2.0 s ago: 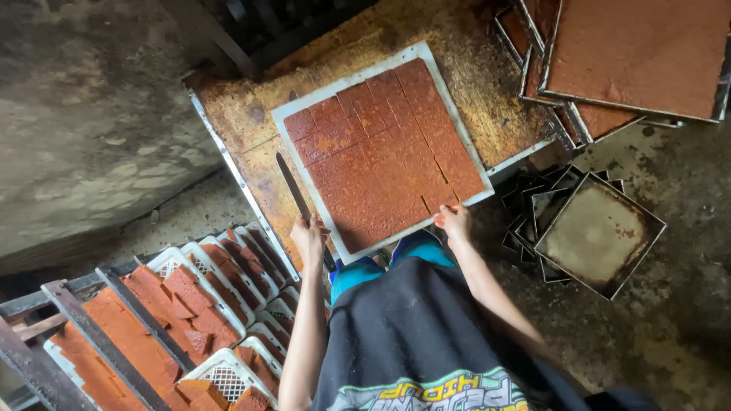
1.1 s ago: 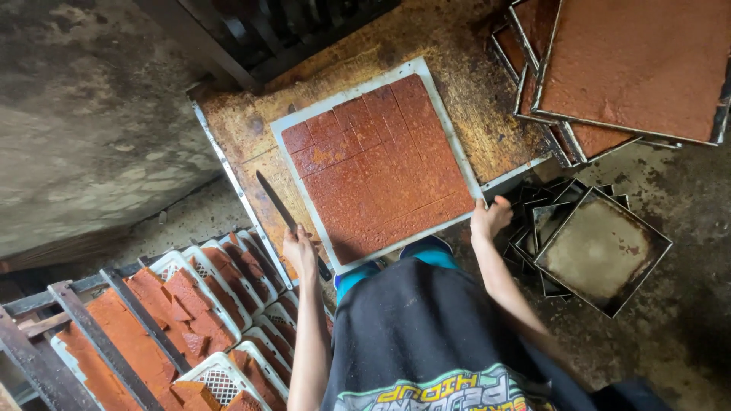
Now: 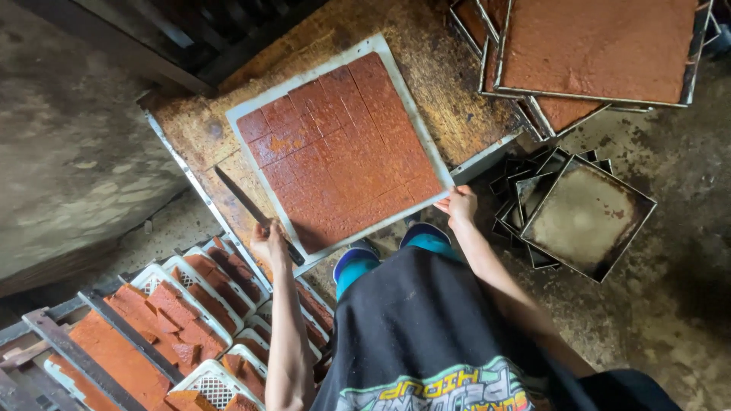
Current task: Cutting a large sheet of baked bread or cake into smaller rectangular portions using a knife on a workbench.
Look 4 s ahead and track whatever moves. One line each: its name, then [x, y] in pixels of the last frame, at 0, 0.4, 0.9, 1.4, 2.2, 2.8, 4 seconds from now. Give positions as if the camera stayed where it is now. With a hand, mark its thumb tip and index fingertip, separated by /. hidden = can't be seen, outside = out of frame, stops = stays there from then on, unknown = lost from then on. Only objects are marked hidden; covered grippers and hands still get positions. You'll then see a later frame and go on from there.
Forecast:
long knife: [254, 211] [346, 166] [429, 179] [428, 180] [429, 174] [416, 200] [387, 160]
white cutting board with reddish-brown cake sheet: [340, 152] [337, 142] [330, 139] stops
left hand: [273, 218]/[271, 217] [357, 200]/[351, 201] [420, 200]/[416, 192] [419, 201]/[411, 187] [414, 208]/[407, 199] [403, 230]/[400, 229] [384, 183]/[373, 189]
right hand: [450, 182]/[449, 184] [451, 172]/[452, 170] [441, 152]/[462, 144] [444, 154]/[462, 148] [442, 153]/[459, 147] [439, 153]/[454, 140] [428, 150]/[443, 135]

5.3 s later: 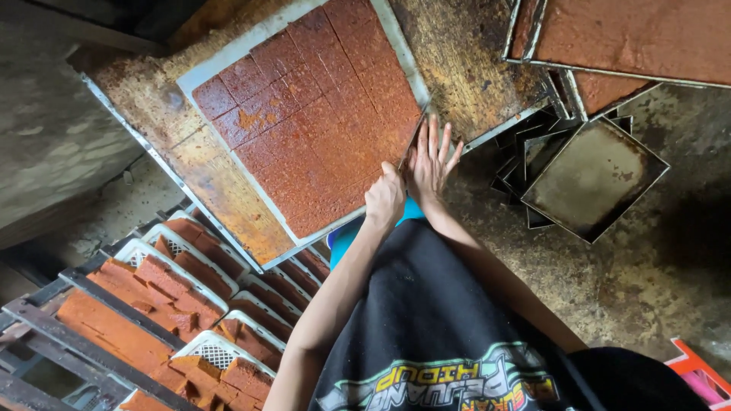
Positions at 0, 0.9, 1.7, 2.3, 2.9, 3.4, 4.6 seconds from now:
long knife: [409, 147] [404, 153] [386, 190] [385, 189] [392, 98] [400, 99] [396, 116]
left hand: [393, 179]/[383, 163] [387, 190]/[379, 178] [376, 217]/[367, 220] [375, 218]/[365, 221] [389, 128]/[375, 127] [400, 116]/[389, 117] [382, 146]/[377, 144]
right hand: [413, 148]/[424, 120] [407, 159]/[415, 124] [403, 156]/[413, 128] [405, 155]/[415, 128] [396, 109]/[406, 81] [399, 117]/[406, 87] [390, 129]/[404, 98]

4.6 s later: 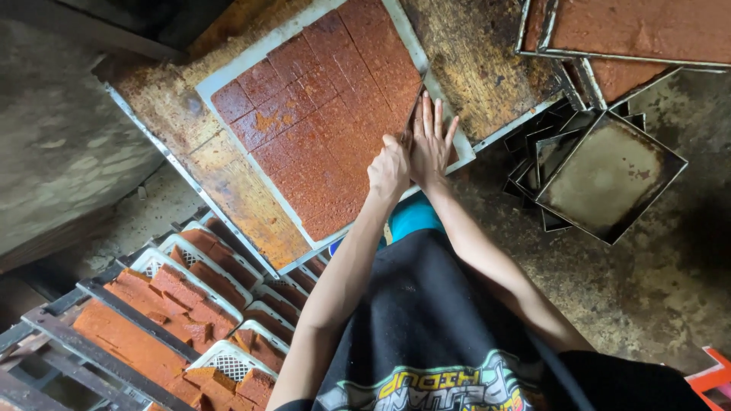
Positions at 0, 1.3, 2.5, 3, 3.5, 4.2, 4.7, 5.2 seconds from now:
long knife: [410, 120] [388, 176] [381, 189] [369, 214] [366, 215] [295, 202] [318, 184] [398, 64]
left hand: [397, 150]/[392, 148] [375, 212]/[368, 214] [368, 222]/[363, 224] [354, 247]/[349, 250] [357, 243]/[350, 246] [320, 234]/[308, 236] [328, 218]/[319, 220] [400, 80]/[385, 87]
right hand: [406, 132]/[419, 100] [394, 179]/[398, 150] [386, 191]/[390, 165] [382, 190]/[389, 163] [379, 190]/[387, 164] [352, 210]/[365, 174] [357, 209]/[375, 168] [398, 78]/[408, 44]

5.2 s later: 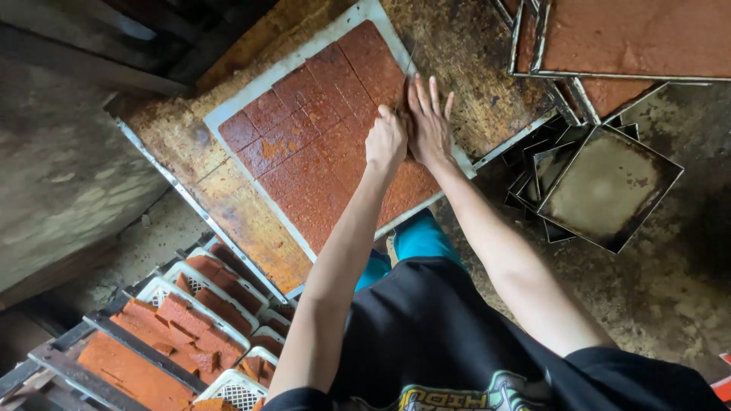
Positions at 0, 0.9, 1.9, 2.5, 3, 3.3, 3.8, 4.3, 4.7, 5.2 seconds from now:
long knife: [401, 98] [404, 107] [392, 146] [390, 149] [381, 179] [375, 196] [371, 201] [370, 214] [367, 224] [366, 229]
left hand: [404, 113]/[390, 120] [386, 148]/[375, 135] [377, 177]/[366, 165] [375, 186]/[368, 184] [367, 213]/[362, 209] [364, 229]/[352, 219] [358, 233]/[353, 236] [362, 240]/[350, 246] [354, 261]/[343, 254] [359, 268]/[344, 266]
right hand: [403, 112]/[411, 80] [408, 119]/[410, 89] [398, 136]/[404, 103] [381, 193]/[389, 162] [379, 189]/[384, 160] [380, 190]/[384, 161] [366, 217]/[373, 191] [365, 234]/[372, 208] [368, 237]/[372, 209] [362, 247]/[367, 218]

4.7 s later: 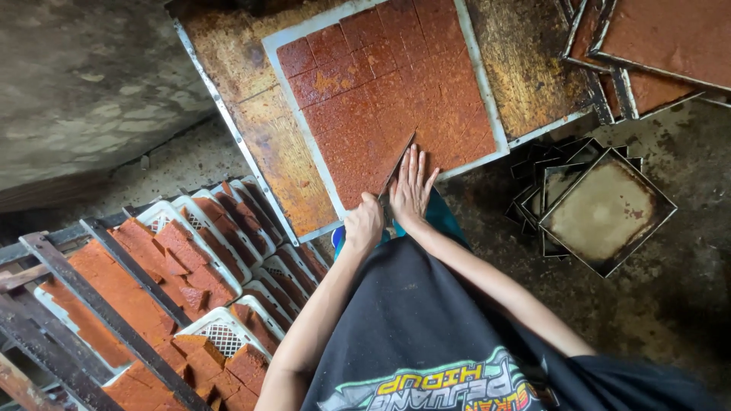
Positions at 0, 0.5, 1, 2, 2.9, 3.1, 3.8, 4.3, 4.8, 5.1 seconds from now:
long knife: [394, 170] [390, 177] [376, 198] [372, 198] [346, 167] [338, 162] [450, 19] [449, 24] [441, 48] [444, 42]
left hand: [374, 204]/[364, 196] [375, 216]/[361, 210] [354, 234]/[348, 238] [349, 231]/[348, 233] [351, 206]/[338, 204] [355, 195]/[331, 197] [440, 44]/[430, 41] [437, 56]/[417, 43] [423, 77]/[410, 65] [429, 73]/[411, 61]
right hand: [394, 180]/[406, 150] [386, 190]/[399, 159] [384, 187]/[398, 158] [382, 185]/[395, 158] [378, 185]/[396, 153] [394, 165]/[411, 134] [446, 29]/[462, 4] [447, 32]/[460, 7] [454, 40]/[464, 7] [440, 50]/[459, 15]

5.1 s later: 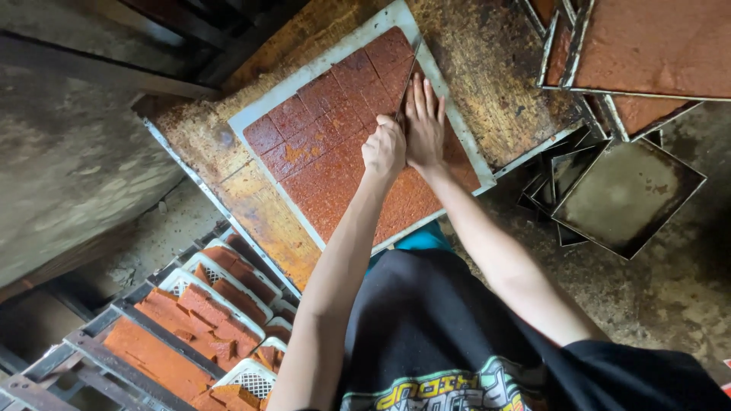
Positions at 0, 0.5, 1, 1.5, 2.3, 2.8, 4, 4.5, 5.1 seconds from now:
long knife: [405, 90] [402, 101] [392, 133] [388, 145] [380, 171] [373, 183] [356, 215] [349, 236] [345, 244]
left hand: [396, 123]/[376, 114] [384, 134]/[381, 140] [375, 164]/[370, 162] [372, 178]/[363, 168] [365, 206]/[354, 191] [360, 217]/[350, 207] [344, 255]/[334, 243] [336, 271]/[334, 270] [335, 282]/[328, 279]
right hand: [398, 111]/[411, 77] [401, 114]/[412, 82] [401, 118]/[408, 85] [383, 168]/[392, 134] [376, 216]/[375, 188] [367, 238]/[364, 207] [357, 255]/[354, 227] [344, 263]/[349, 233] [343, 261]/[348, 231]

